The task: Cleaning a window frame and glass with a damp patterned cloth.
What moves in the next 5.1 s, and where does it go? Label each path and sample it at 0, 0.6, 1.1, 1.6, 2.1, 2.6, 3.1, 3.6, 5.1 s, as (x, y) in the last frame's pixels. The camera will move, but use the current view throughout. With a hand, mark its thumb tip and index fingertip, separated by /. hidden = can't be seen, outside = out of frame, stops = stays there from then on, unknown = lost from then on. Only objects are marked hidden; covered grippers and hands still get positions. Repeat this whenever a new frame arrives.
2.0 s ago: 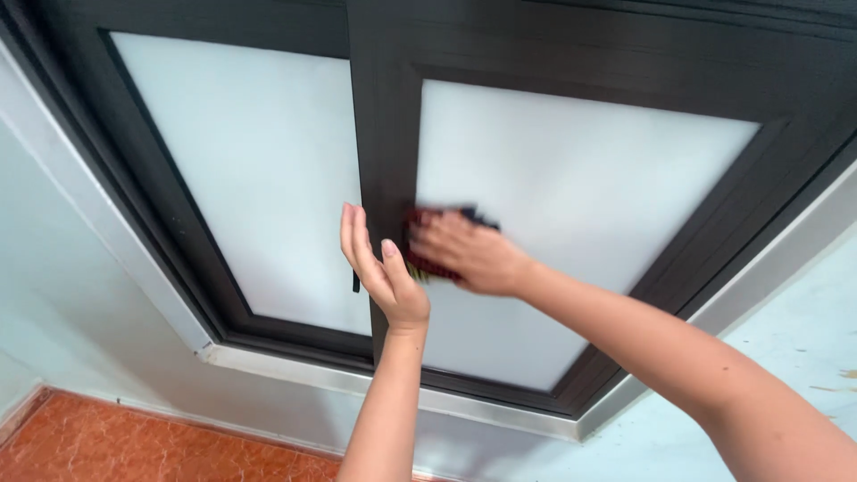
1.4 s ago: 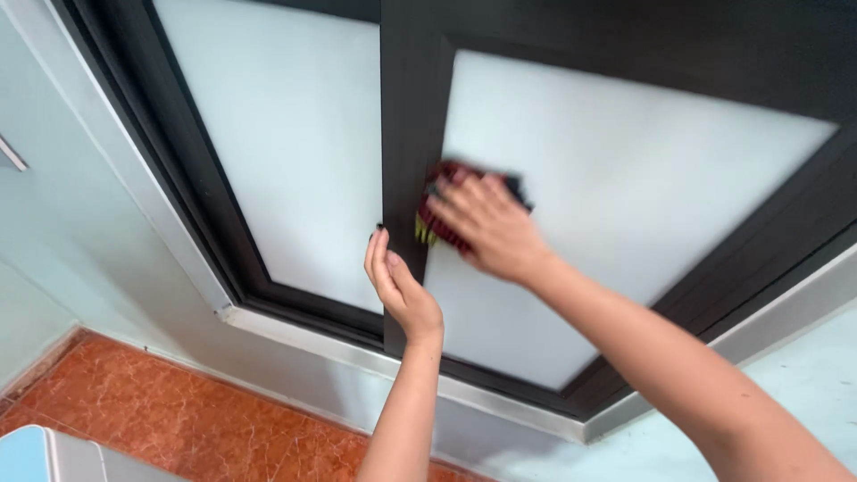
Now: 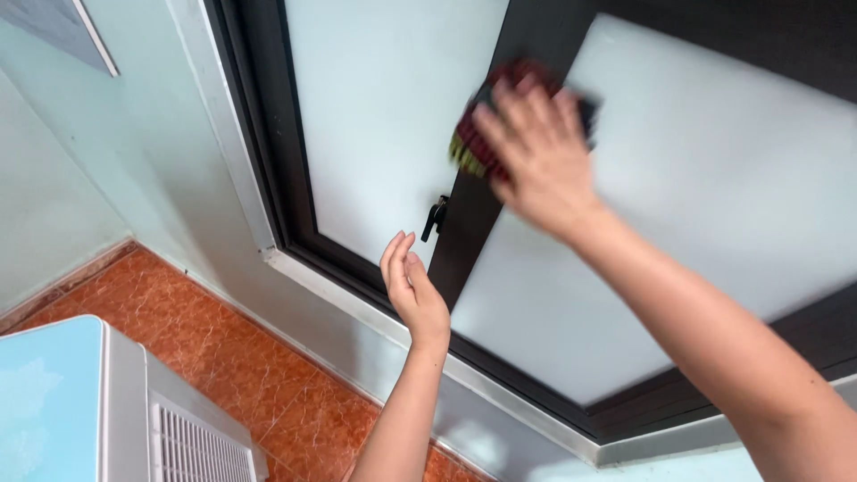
multicolored patterned cloth: (516, 120) (458, 254) (478, 137) (487, 194) (457, 287) (459, 299) (437, 247) (380, 223) outside
left hand: (410, 254)/(413, 234) (402, 258)/(404, 239) (408, 256)/(411, 238) (404, 266)/(406, 249) (415, 289)/(415, 272) (423, 294)/(420, 282) (421, 255)/(396, 240) (355, 219)/(374, 214) outside
right hand: (495, 182)/(481, 111) (463, 277)/(437, 253) (480, 184)/(464, 119) (510, 222)/(470, 189) (476, 300)/(450, 275) (462, 287)/(458, 274) (443, 225)/(430, 210) (380, 181)/(371, 172) (461, 95)/(450, 64)

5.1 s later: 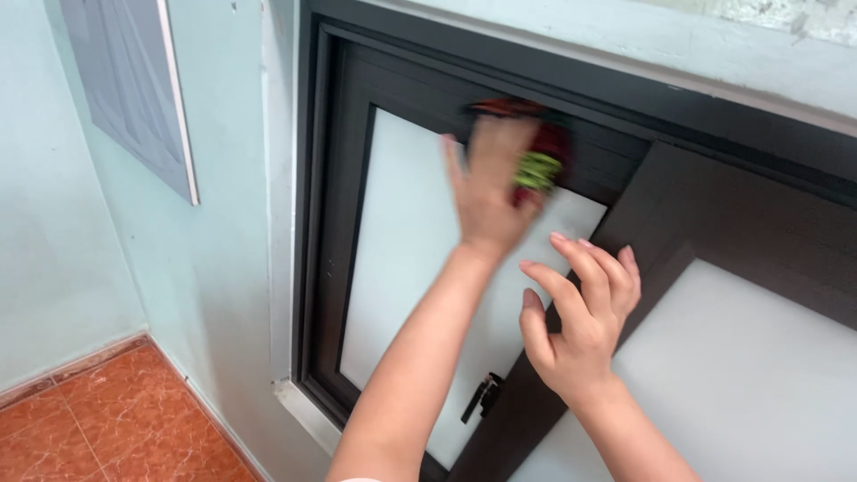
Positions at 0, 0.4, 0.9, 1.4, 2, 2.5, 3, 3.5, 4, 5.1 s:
multicolored patterned cloth: (522, 150) (463, 128) (352, 74) (350, 171) (344, 85) (336, 204) (339, 209) (326, 354) (295, 335) (420, 49)
left hand: (533, 193)/(526, 125) (493, 159)/(455, 104) (367, 90)/(335, 61) (363, 182)/(330, 153) (363, 98)/(332, 81) (348, 205)/(322, 198) (361, 217)/(329, 198) (333, 345)/(321, 350) (299, 315)/(300, 325) (466, 67)/(430, 15)
right hand: (534, 298)/(529, 273) (463, 283)/(454, 252) (426, 295)/(425, 254) (416, 299)/(411, 259) (415, 306)/(410, 268) (412, 302)/(405, 264) (386, 349)/(380, 311) (375, 385)/(375, 348) (370, 377)/(368, 335) (463, 275)/(474, 235)

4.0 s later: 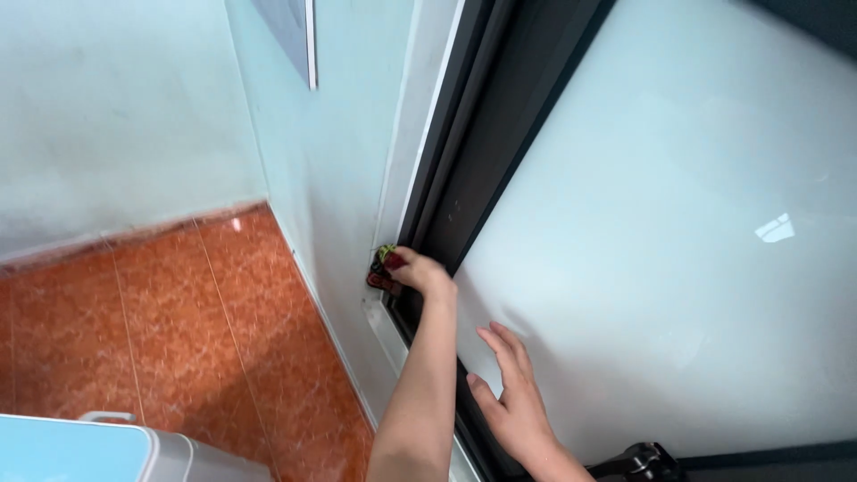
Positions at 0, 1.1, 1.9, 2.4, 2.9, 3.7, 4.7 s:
multicolored patterned cloth: (386, 268) outside hidden outside outside outside (853, 345)
right hand: (472, 375)/(480, 317) (731, 339)/(775, 263) (664, 458)/(689, 380) (642, 432)/(649, 361) (601, 421)/(602, 372) (589, 420)/(591, 374) (544, 406)/(546, 370)

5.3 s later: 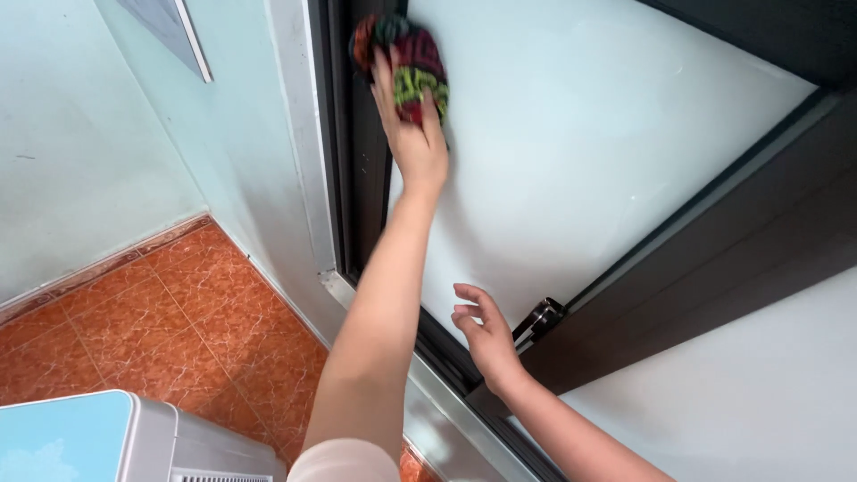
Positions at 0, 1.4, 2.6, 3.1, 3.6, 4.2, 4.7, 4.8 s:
multicolored patterned cloth: (403, 70) (476, 144) (451, 186) (532, 270) (416, 176) (393, 129) (387, 251) (389, 260)
left hand: (425, 91)/(387, 53) (515, 176)/(481, 131) (485, 213)/(437, 177) (537, 316)/(543, 275) (421, 193)/(390, 163) (421, 143)/(390, 123) (402, 252)/(383, 248) (403, 263)/(383, 265)
right hand: (459, 320)/(456, 292) (441, 342)/(442, 324) (445, 358)/(440, 339) (425, 371)/(425, 344) (449, 368)/(445, 351) (426, 327)/(424, 318) (439, 345)/(436, 335) (442, 351)/(440, 340)

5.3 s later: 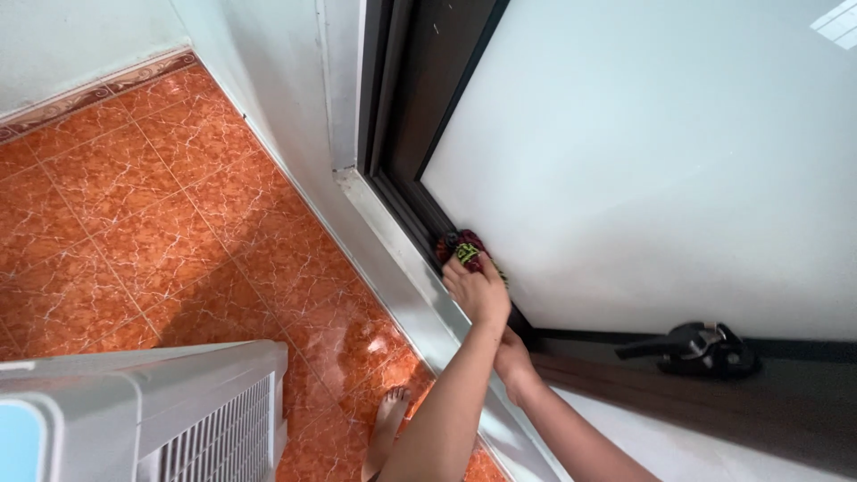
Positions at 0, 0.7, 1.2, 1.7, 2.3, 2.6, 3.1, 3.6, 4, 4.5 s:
multicolored patterned cloth: (466, 254) (553, 309) (647, 297) (500, 221) (466, 205) (555, 224) (456, 150) (567, 64) (439, 191) (534, 239)
left hand: (484, 254)/(458, 254) (559, 298)/(528, 302) (700, 319)/(642, 288) (533, 222)/(484, 208) (487, 202)/(438, 185) (611, 251)/(547, 193) (485, 145)/(435, 122) (619, 112)/(589, 14) (450, 178)/(444, 183) (560, 253)/(501, 219)
right hand: (481, 336)/(479, 324) (460, 347)/(455, 339) (454, 348)/(448, 329) (448, 366)/(445, 347) (452, 371)/(453, 354) (462, 353)/(452, 335) (467, 366)/(463, 355) (455, 343)/(463, 310) (478, 332)/(468, 325) (452, 347)/(447, 335)

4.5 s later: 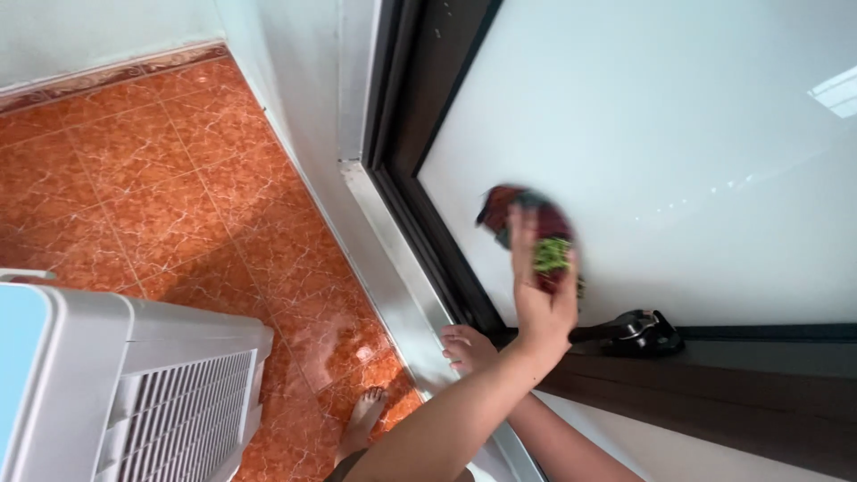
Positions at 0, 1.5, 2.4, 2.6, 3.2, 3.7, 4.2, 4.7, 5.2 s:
multicolored patterned cloth: (530, 237) (428, 253) (440, 271) (453, 294) (476, 337) outside outside outside (575, 453)
left hand: (552, 251)/(502, 217) (454, 266)/(430, 232) (469, 283)/(439, 251) (472, 301)/(464, 282) (496, 352)/(477, 338) outside outside outside (583, 439)/(570, 430)
right hand: (444, 342)/(441, 331) (458, 341)/(452, 333) (485, 312)/(491, 288) (474, 315)/(478, 291) (520, 438)/(512, 415) outside outside outside outside

